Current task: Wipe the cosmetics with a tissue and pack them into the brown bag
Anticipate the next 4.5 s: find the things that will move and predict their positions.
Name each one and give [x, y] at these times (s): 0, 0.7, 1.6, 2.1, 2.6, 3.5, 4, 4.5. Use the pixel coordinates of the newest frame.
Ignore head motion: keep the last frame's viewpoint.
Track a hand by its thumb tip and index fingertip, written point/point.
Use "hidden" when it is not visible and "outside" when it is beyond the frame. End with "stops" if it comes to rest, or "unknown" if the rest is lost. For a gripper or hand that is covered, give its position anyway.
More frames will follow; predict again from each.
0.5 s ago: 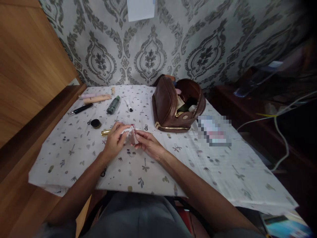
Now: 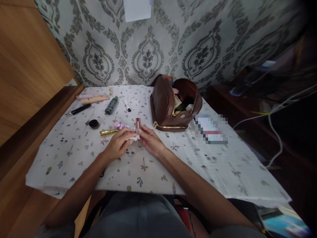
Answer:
small reddish-pink lipstick tube: [138, 127] [136, 129] [142, 127] [211, 102] [206, 103] [198, 105] [200, 98] [188, 101]
white tissue: [135, 138] [131, 136] [134, 144] [177, 128] [186, 125] hidden hidden hidden
left hand: [132, 139]/[139, 136] [130, 136]/[135, 134] [134, 142]/[140, 144] [182, 125]/[181, 110] [186, 125]/[191, 121] [175, 128]/[181, 121] [177, 126]/[180, 118] [174, 125]/[179, 114]
right hand: [137, 130]/[136, 126] [136, 131]/[133, 128] [142, 128]/[139, 123] [213, 104]/[210, 104] unknown

